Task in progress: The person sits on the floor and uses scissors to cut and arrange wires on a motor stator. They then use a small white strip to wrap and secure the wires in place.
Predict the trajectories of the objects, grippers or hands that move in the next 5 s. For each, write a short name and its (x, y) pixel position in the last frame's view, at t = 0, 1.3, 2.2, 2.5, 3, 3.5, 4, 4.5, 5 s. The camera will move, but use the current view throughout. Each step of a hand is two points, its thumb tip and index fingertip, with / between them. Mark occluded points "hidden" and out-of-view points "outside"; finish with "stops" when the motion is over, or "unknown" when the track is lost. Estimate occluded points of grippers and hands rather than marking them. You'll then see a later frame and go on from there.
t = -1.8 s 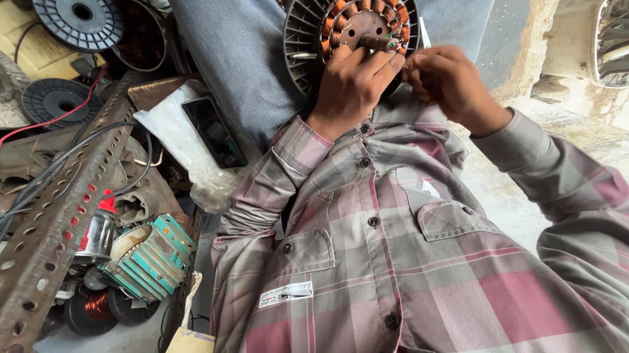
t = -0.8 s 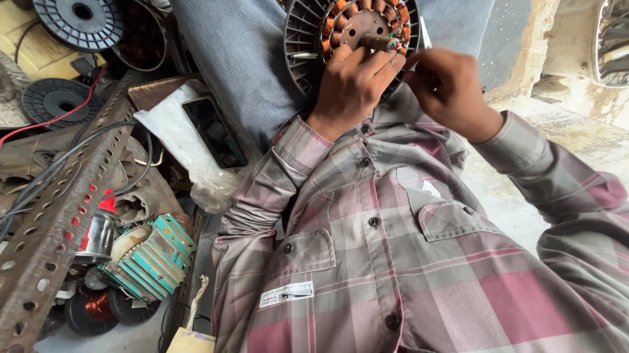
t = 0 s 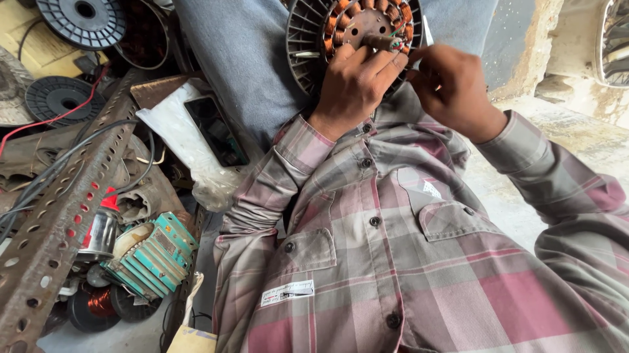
copper-wound motor stator: (368, 28) (366, 30) (352, 27) (351, 29) (350, 28) (351, 29) (351, 28) (356, 27) (357, 28)
small white insulating strip: hidden hidden hidden hidden hidden (373, 58) (372, 60) (365, 55) (357, 59)
left hand: (393, 66)/(402, 52) (389, 67)/(398, 53) (361, 64)/(373, 49) (359, 64)/(371, 51) (358, 62)/(369, 50) (359, 61)/(367, 47) (358, 61)/(367, 49) (352, 51)/(341, 19) (368, 37)/(365, 11)
right hand: (419, 69)/(414, 72) (411, 74)/(412, 69) (382, 56)/(384, 54) (377, 66)/(375, 59) (374, 62)/(376, 57) (377, 60)/(382, 57) (374, 64)/(378, 59) (362, 68)/(370, 53) (354, 69)/(363, 61)

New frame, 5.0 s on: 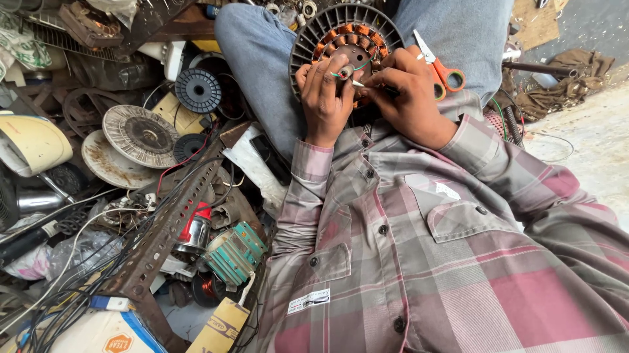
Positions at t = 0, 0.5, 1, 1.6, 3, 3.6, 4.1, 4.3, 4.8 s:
small white insulating strip: hidden hidden hidden hidden (400, 60) (406, 60) (415, 57) (410, 56) hidden
left hand: (363, 63)/(347, 46) (360, 66)/(345, 50) (302, 102)/(297, 96) (306, 82)/(304, 79) (363, 64)/(368, 56) (370, 61)/(373, 52) (370, 59)/(371, 55) (371, 61)/(373, 54) (377, 63)/(376, 64)
right hand: (365, 92)/(369, 83) (365, 92)/(364, 80) (413, 74)/(408, 63) (428, 66)/(426, 60) (390, 65)/(386, 60) (402, 64)/(401, 57) (402, 62)/(403, 57) (397, 60)/(397, 56) (389, 63)/(390, 60)

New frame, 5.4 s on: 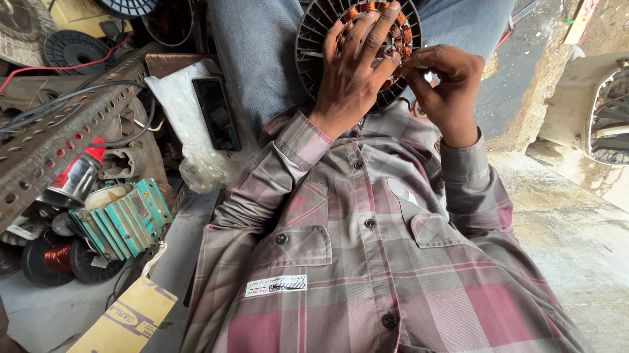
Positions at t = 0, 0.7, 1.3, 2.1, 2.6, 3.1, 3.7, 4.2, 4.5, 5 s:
small white insulating strip: hidden (409, 64) (390, 61) (399, 57) hidden hidden hidden hidden hidden hidden
left hand: (400, 59)/(388, 65) (389, 57)/(387, 56) (393, 43)/(404, 10) (390, 50)/(402, 22) (388, 70)/(403, 53) (390, 72)/(397, 59) (389, 78)/(397, 68) (386, 77)/(393, 66) (387, 76)/(394, 65) (390, 73)/(403, 63)
right hand: (402, 67)/(404, 64) (400, 67)/(401, 63) (394, 63)/(401, 63) (406, 62)/(409, 55) (399, 73)/(410, 65) (403, 70)/(409, 68) (403, 79)/(408, 72) (403, 82)/(400, 68) (404, 80)/(401, 64) (405, 87)/(407, 70)

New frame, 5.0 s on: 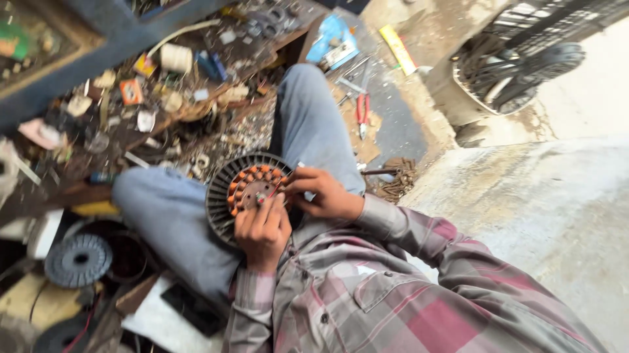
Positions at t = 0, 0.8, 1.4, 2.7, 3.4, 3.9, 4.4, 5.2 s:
left hand: (278, 202)/(279, 192) (276, 201)/(276, 197) (282, 202)/(280, 190) (285, 197)/(286, 182) stops
right hand: (295, 201)/(286, 193) (295, 200)/(288, 192) (301, 193)/(299, 190) (300, 183)/(300, 180) (303, 184)/(310, 191) (304, 190)/(301, 187) (301, 195)/(305, 188) (303, 187)/(309, 193)

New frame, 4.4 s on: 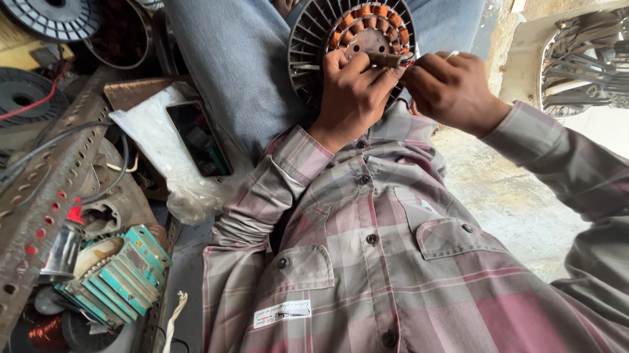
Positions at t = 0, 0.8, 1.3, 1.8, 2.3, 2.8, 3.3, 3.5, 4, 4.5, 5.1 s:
right hand: (403, 82)/(411, 76) (407, 73)/(408, 85) (413, 74)/(410, 82) (409, 74)/(411, 83) (413, 80)/(410, 83) (405, 78)/(410, 90) (405, 83)/(401, 84) (407, 86)/(411, 83) (404, 81)/(409, 87) (403, 77)/(403, 80) (410, 73)/(407, 88)

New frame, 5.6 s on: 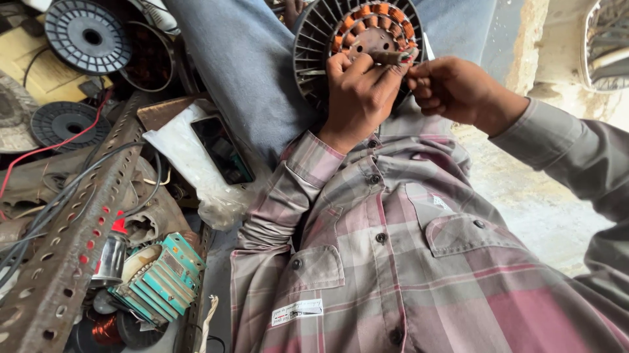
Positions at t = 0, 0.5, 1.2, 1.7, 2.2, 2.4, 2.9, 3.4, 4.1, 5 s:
copper-wound motor stator: (374, 44) (370, 46) (366, 49) (362, 49) (359, 49) stops
left hand: (399, 71)/(411, 52) (395, 73)/(408, 52) (390, 76)/(403, 48) (378, 76)/(396, 46) (377, 73)/(389, 43) (375, 71)/(387, 42) (356, 67)/(388, 41) (356, 68)/(386, 43) (371, 71)/(373, 58) (353, 65)/(358, 20)
right hand: (410, 68)/(409, 81) (407, 71)/(404, 81) (405, 82)/(409, 78) (388, 83)/(402, 80) (383, 74)/(382, 65) (381, 71)/(382, 63) (382, 72)/(389, 59) (379, 70)/(386, 58) (378, 71)/(381, 62) (359, 76)/(370, 66)

